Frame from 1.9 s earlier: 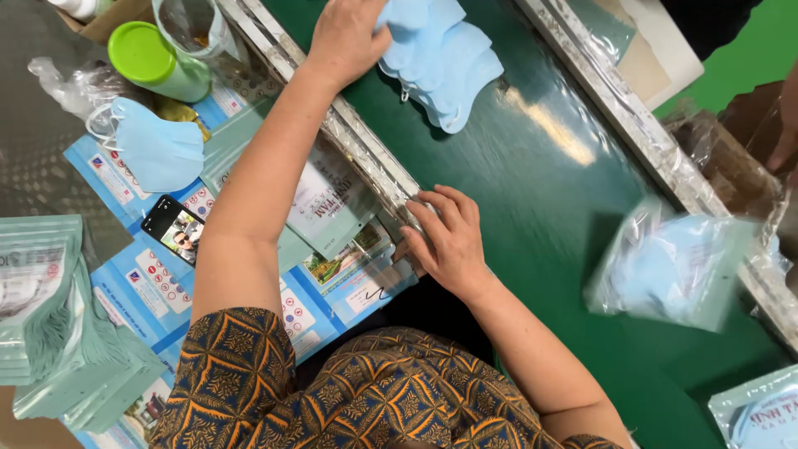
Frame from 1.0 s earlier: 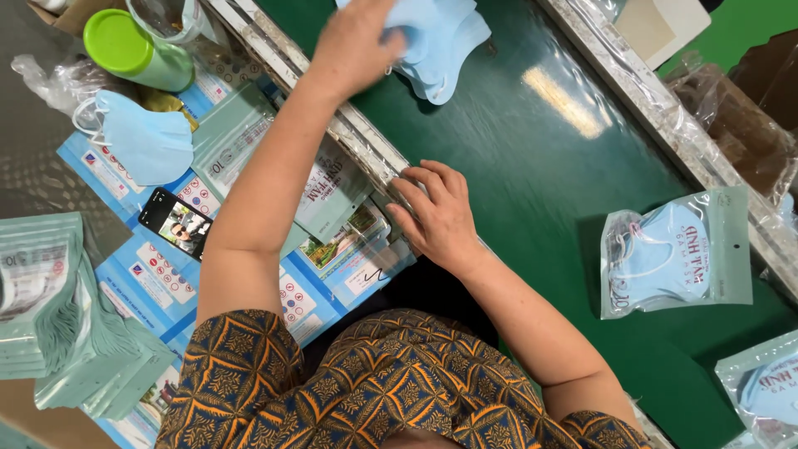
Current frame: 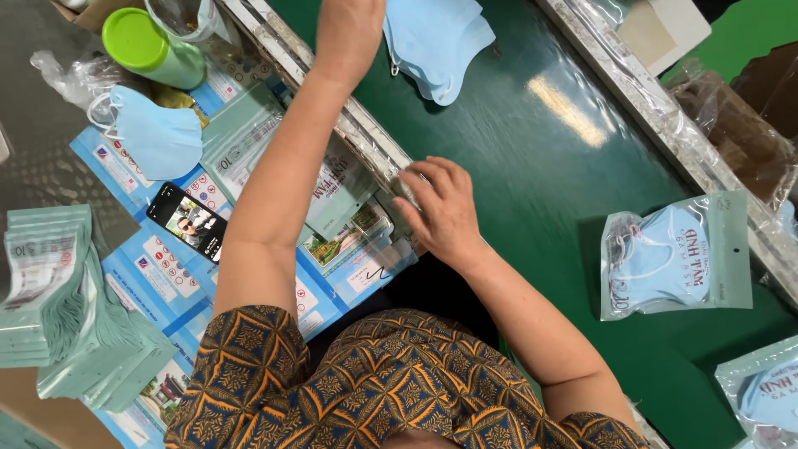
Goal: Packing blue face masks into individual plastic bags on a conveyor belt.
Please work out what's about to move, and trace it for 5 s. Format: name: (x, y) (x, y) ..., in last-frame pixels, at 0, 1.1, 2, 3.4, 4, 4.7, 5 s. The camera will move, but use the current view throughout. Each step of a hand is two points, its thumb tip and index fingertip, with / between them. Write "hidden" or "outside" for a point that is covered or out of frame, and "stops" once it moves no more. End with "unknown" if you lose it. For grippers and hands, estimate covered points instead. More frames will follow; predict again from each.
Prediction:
stack of blue face masks: hidden (446, 183) (402, 209) (685, 205) (648, 194) (400, 190) (392, 203)
small bunch of blue face masks: (436, 45) (436, 45) (436, 45) (563, 162) (391, 135) (274, 214) (269, 214)
left hand: (385, 1)/(379, 2) (426, 111)/(445, 98) (409, 28)/(393, 28) (561, 176)/(549, 120) (371, 151)/(364, 121) (270, 236)/(253, 221) (266, 237)/(250, 221)
right hand: (401, 200)/(407, 172) (447, 173)/(457, 161) (405, 214)/(407, 194) (655, 218)/(675, 211) (649, 209)/(664, 197) (453, 184)/(458, 165) (445, 196)/(446, 178)

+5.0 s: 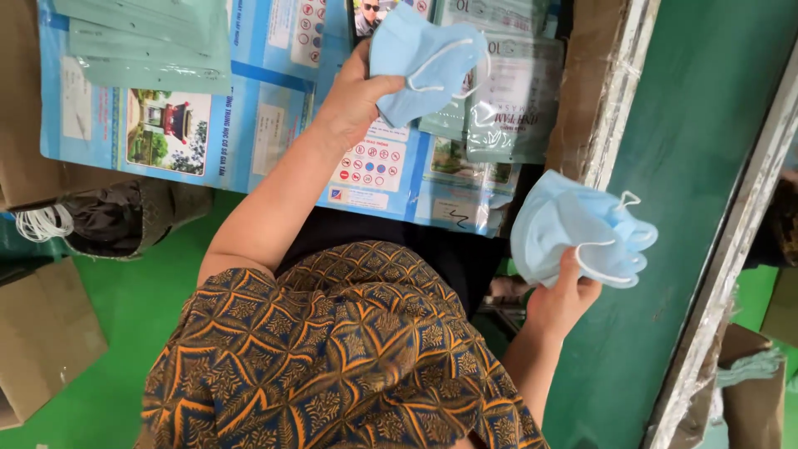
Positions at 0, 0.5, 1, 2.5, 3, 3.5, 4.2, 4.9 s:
stack of blue face masks: (579, 232) (548, 226) (538, 209) outside outside outside outside hidden
small bunch of blue face masks: (424, 65) hidden hidden hidden outside stops
stack of blue face masks: hidden hidden hidden outside outside outside (725, 81) (685, 323)
right hand: (574, 250)/(584, 238) (540, 244)/(550, 234) (522, 231)/(531, 220) (458, 213)/(465, 198) (448, 210)/(454, 193) (465, 216)/(473, 200) (540, 325)/(555, 311) (602, 305)/(640, 290)

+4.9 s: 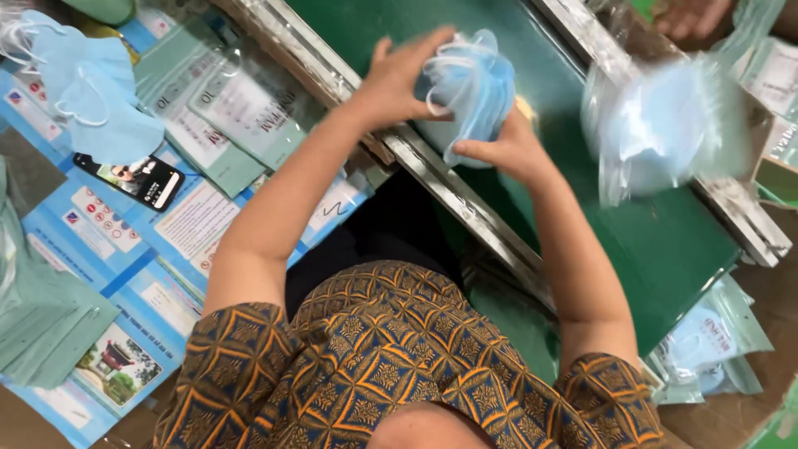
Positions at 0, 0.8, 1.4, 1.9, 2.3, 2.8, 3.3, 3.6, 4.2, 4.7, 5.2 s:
stack of blue face masks: (476, 94) (506, 106) (465, 186) (380, 196) (367, 162) (402, 130) (348, 240) (352, 244) (324, 242) (357, 215) hidden
green and clear printed plastic bag: (249, 110) (249, 110) (249, 110) (253, 90) (255, 120) (322, 184) (357, 226) (364, 225) (324, 226) (348, 197) hidden
left hand: (449, 118)/(444, 21) (479, 145)/(478, 79) (381, 167)/(373, 130) (295, 127)/(292, 119) (302, 154)/(298, 151) (363, 175)/(350, 165) (352, 207)/(346, 201) (359, 192)/(356, 183) (347, 189)/(340, 176) (307, 167)/(307, 152) (365, 172)/(369, 162)
right hand: (464, 143)/(477, 96) (474, 147)/(505, 99) (439, 183)/(438, 130) (389, 203)/(391, 174) (392, 156)/(374, 147) (416, 134)/(419, 113) (419, 214)/(405, 193) (408, 185)/(405, 174) (362, 175)/(364, 170) (451, 136)/(436, 113) (651, 127)/(658, 106)

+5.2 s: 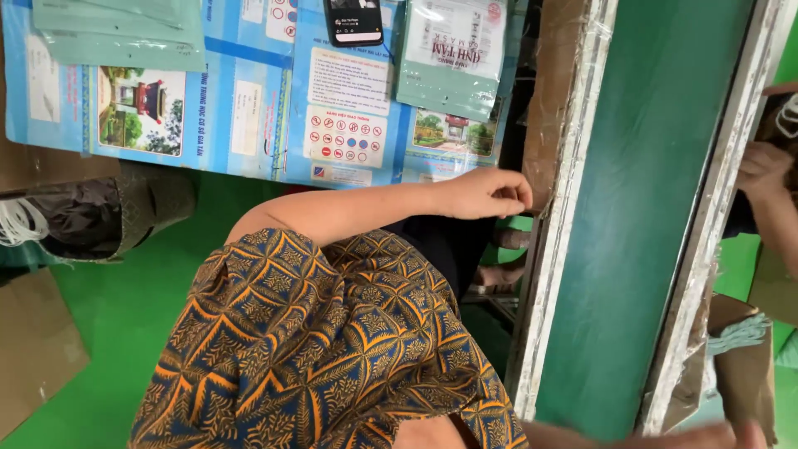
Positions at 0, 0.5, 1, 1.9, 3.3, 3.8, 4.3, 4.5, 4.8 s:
stack of blue face masks: hidden hidden hidden hidden hidden (637, 216) (615, 217) (612, 211) (653, 245)
left hand: (519, 211)/(526, 207) (483, 187)/(488, 180) (451, 163)/(448, 159) (459, 162)/(452, 159) unknown
right hand: (693, 399)/(711, 395) (570, 226)/(578, 219) (570, 226)/(578, 220) (573, 223)/(579, 215) (589, 213)/(617, 206) (579, 234)/(624, 216) (562, 241)/(603, 221) (565, 238)/(601, 218) (621, 260)/(644, 257)

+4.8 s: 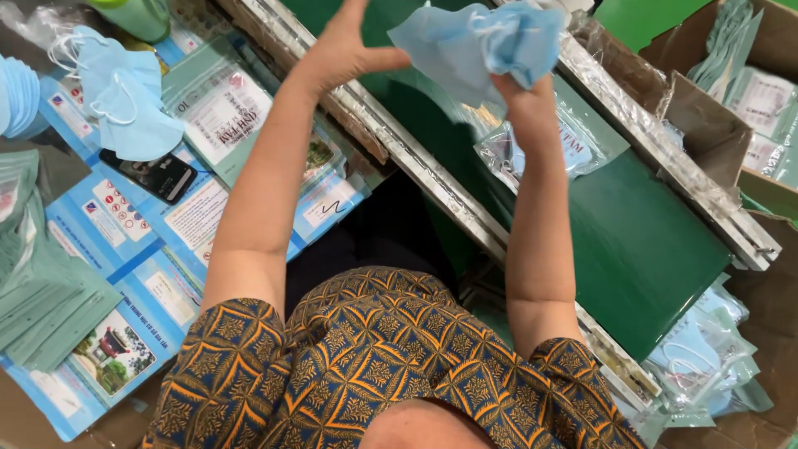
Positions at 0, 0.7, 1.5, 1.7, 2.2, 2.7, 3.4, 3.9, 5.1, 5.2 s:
stack of blue face masks: (480, 47) (455, 61) (450, 71) (445, 50) (455, 74) (442, 66) (430, 80) (415, 83) (385, 184) (380, 190)
left hand: (404, 67)/outside (445, 104)/(414, 9) (440, 106)/(429, 55) (433, 95)/(425, 58) (439, 118)/(434, 55) (439, 99)/(432, 68) (412, 115)/(398, 43) (404, 123)/(388, 53) (247, 169)/(246, 154) (260, 161)/(259, 147)
right hand: (483, 82)/(490, 59) (442, 114)/(474, 57) (434, 118)/(472, 52) (434, 117)/(489, 39) (430, 121)/(473, 54) (451, 97)/(464, 83) (424, 122)/(448, 63) (402, 115)/(434, 57) (380, 195)/(378, 177) (375, 198)/(374, 184)

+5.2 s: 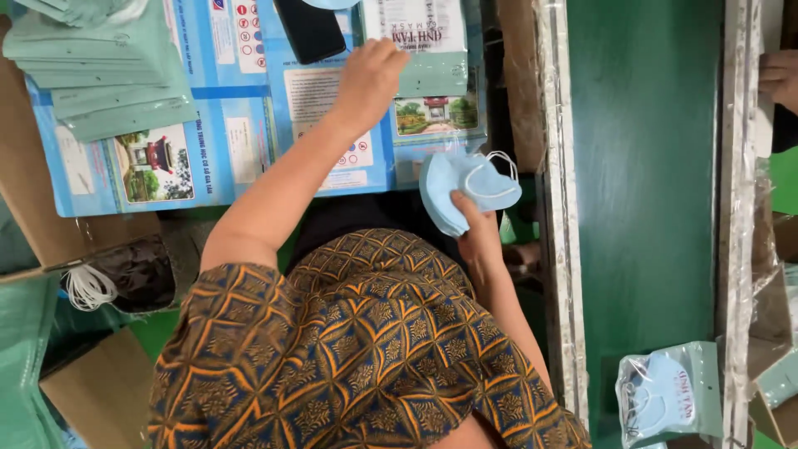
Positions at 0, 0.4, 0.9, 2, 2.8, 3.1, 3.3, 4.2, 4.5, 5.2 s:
stack of blue face masks: (465, 190) (477, 187) (500, 152) (446, 195) (471, 162) (615, 278) (675, 412) hidden hidden hidden
green and clear printed plastic bag: (420, 35) (422, 30) (469, 68) (445, 183) (502, 142) (644, 263) (695, 397) hidden hidden hidden
stack of blue face masks: hidden hidden hidden hidden hidden hidden hidden (747, 4) (711, 25) (733, 167)
left hand: (390, 73)/(402, 59) (406, 76)/(410, 69) (459, 98)/(454, 97) (490, 169)/(492, 162) (465, 98)/(468, 98) (543, 172)/(554, 151) (507, 151)/(515, 145) outside outside (643, 178)/(651, 173)
right hand: (457, 195)/(461, 177) (465, 193)/(472, 175) (488, 157)/(498, 141) (474, 194)/(479, 182) (595, 224)/(596, 212) (624, 303)/(629, 310) (664, 400)/(685, 413) (561, 245)/(593, 232) (555, 242)/(588, 228) (603, 250)/(676, 247)

